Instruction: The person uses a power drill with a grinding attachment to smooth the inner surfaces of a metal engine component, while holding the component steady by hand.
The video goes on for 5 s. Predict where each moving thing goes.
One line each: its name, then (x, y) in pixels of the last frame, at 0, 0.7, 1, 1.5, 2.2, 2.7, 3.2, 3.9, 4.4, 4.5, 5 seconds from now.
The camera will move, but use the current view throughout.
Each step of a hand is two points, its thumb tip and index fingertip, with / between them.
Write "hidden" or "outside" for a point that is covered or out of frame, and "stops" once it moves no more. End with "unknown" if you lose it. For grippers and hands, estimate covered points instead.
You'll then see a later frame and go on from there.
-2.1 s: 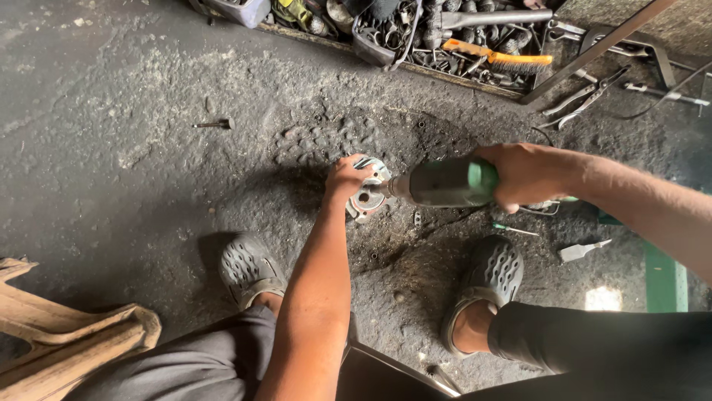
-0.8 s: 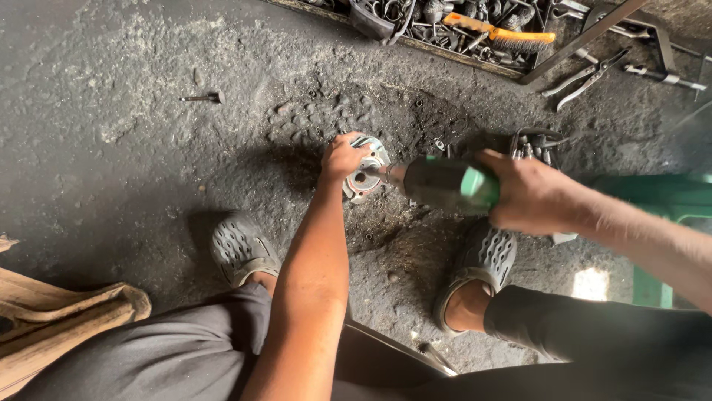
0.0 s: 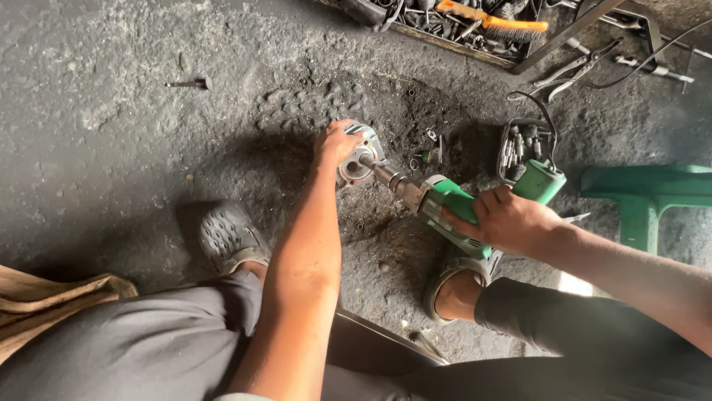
green power drill: (448, 208) (458, 213) (442, 198) (439, 176) (439, 180) (429, 174) (430, 194) (437, 179) (457, 134) (447, 161) (421, 204)
silver engine cylinder head: (357, 155) (360, 158) (365, 158) (371, 162) (382, 163) (382, 163) (363, 157) (361, 154) (358, 150) (359, 152) (363, 154)
dark metal-frame stool: (367, 344) (367, 344) (367, 344) (367, 344) (398, 396) (379, 385) stops
left hand: (362, 138)/(352, 124) (357, 138)/(351, 127) (366, 139)/(358, 124) (364, 137)/(353, 127) (381, 353)/(368, 333) (353, 248)/(343, 238) (367, 131)/(343, 125) (374, 135)/(349, 122) (368, 134)/(346, 129) (371, 133)/(353, 128) (379, 139)/(353, 119)
right hand: (485, 221)/(439, 212) (494, 218)/(440, 216) (499, 223)/(452, 170) (494, 204)/(447, 169) (492, 200)/(442, 170) (489, 192)/(441, 165) (472, 193)/(420, 173) (494, 202)/(449, 159) (504, 169)/(488, 134) (510, 182)/(456, 137) (478, 220)/(418, 182)

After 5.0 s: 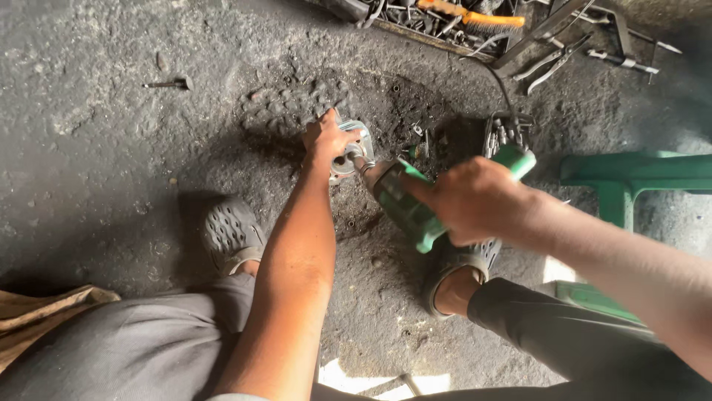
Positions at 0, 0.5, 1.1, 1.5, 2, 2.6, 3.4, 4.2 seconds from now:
green power drill: (408, 203) (439, 179) (448, 165) (445, 162) (452, 162) (471, 156) (419, 172) (461, 234)
right hand: (466, 218)/(404, 180) (481, 197)/(432, 151) (498, 199)/(463, 146) (506, 192)/(463, 152) (503, 189)/(456, 148) (511, 193)/(481, 146) (475, 187)/(420, 147) (480, 286)/(488, 233)

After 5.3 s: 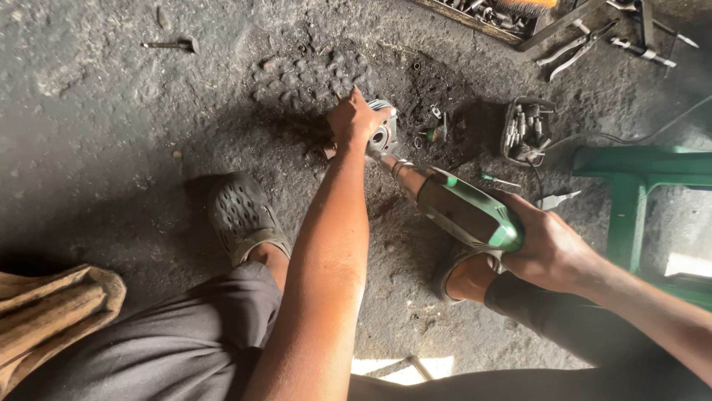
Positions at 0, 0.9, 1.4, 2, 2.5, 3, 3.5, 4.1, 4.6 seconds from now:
green power drill: (465, 212) (447, 179) (434, 185) (427, 214) (426, 233) (420, 230) (406, 209) (432, 186) (454, 213)
left hand: (391, 113)/(352, 93) (385, 117)/(358, 103) (386, 112)/(358, 97) (380, 105)/(350, 90) (376, 98)/(343, 87) (376, 100)/(346, 92) (383, 110)/(351, 92) (379, 108)/(345, 89) (377, 105)/(345, 90)
right hand: (496, 256)/(489, 194) (482, 228)/(467, 187) (473, 234)/(458, 190) (472, 253)/(454, 188) (460, 253)/(431, 218) (448, 256)/(421, 220) (436, 243)/(433, 188) (465, 237)/(453, 196) (482, 271)/(470, 225)

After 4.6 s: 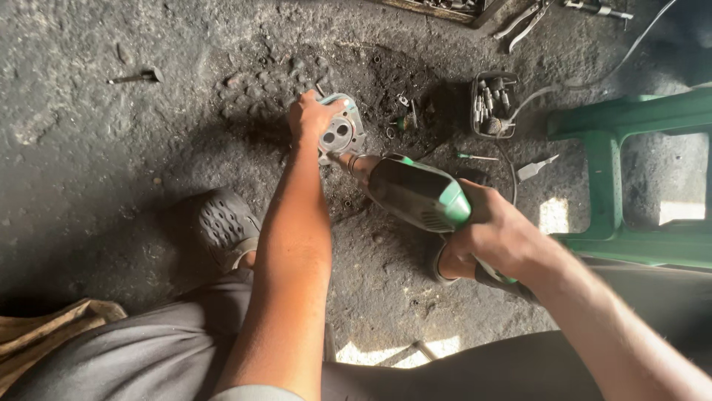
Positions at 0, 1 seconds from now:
green power drill: (418, 194) (368, 186)
right hand: (449, 245)/(437, 203) (395, 228)/(405, 177)

